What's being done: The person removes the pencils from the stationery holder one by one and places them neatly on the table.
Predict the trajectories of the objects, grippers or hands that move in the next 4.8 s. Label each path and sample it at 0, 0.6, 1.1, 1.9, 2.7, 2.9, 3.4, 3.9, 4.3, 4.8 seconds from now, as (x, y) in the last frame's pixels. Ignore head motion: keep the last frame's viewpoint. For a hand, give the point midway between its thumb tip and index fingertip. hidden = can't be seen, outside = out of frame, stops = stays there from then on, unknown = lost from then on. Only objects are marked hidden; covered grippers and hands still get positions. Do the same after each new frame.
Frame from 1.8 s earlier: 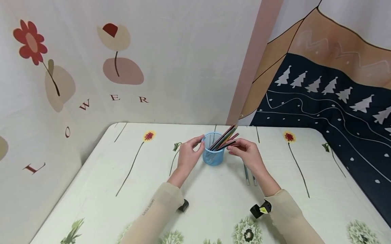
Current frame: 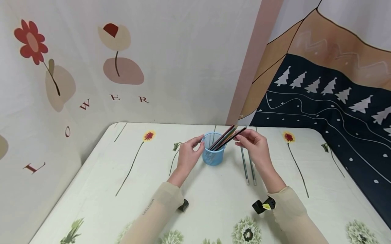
black pencil: (230, 139) (234, 136) (240, 133) (249, 140) (262, 142) (265, 144) (266, 149) (264, 153) (262, 157) (259, 159)
right hand: (232, 134) (239, 130) (245, 126) (253, 125) (261, 126) (263, 127) (263, 130) (260, 135) (258, 140) (254, 143)

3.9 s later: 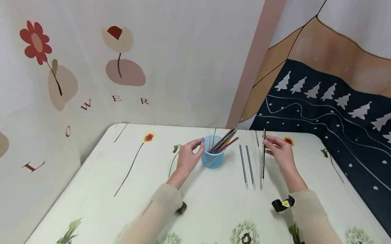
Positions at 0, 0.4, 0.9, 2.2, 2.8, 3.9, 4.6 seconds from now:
black pencil: (264, 157) (261, 160) (259, 163) (257, 166) (257, 166) (257, 170) (257, 170)
right hand: (260, 139) (257, 143) (254, 147) (250, 152) (249, 152) (253, 149) (250, 146)

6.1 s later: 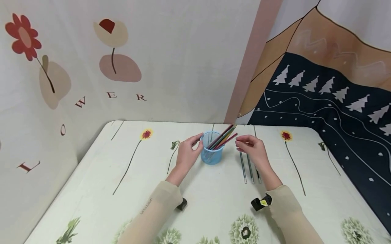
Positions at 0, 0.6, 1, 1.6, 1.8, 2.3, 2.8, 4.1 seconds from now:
red pencil: (224, 143) (223, 143) (223, 144) (227, 138) (231, 135) (237, 133) (241, 130) (260, 138)
right hand: (232, 140) (225, 141) (222, 141) (227, 134) (231, 132) (239, 127) (244, 122) (260, 124)

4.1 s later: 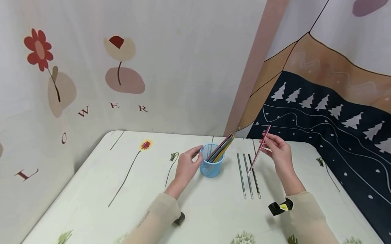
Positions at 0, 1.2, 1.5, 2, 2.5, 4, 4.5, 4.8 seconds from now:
red pencil: (259, 150) (266, 168) (264, 171) (263, 174) (263, 175) (263, 171) stops
right hand: (259, 136) (261, 154) (257, 158) (255, 162) (254, 162) (246, 149) (238, 145) (233, 146)

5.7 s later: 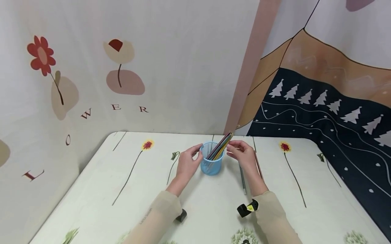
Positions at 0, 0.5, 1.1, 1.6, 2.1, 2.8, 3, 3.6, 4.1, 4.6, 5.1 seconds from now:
yellow wooden pencil: (222, 149) (222, 149) (222, 148) (226, 145) (228, 144) (228, 142) (230, 141) (235, 141) (241, 140) (249, 143) (257, 147)
left hand: (197, 148) (197, 149) (197, 149) (197, 148) (196, 148) (196, 149) (196, 148) (198, 150) (201, 152) (203, 151) (204, 151)
right hand: (224, 144) (222, 144) (222, 142) (227, 139) (229, 137) (230, 134) (232, 133) (239, 131) (246, 130) (252, 131) (257, 133)

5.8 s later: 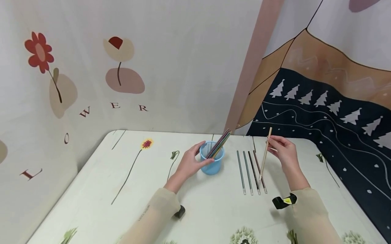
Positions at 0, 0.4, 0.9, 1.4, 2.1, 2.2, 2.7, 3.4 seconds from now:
yellow wooden pencil: (266, 153) (269, 159) (271, 164) (269, 167) (266, 169) (266, 169) stops
right hand: (264, 138) (267, 142) (266, 146) (262, 150) (260, 155) (260, 155) (258, 158) (257, 159)

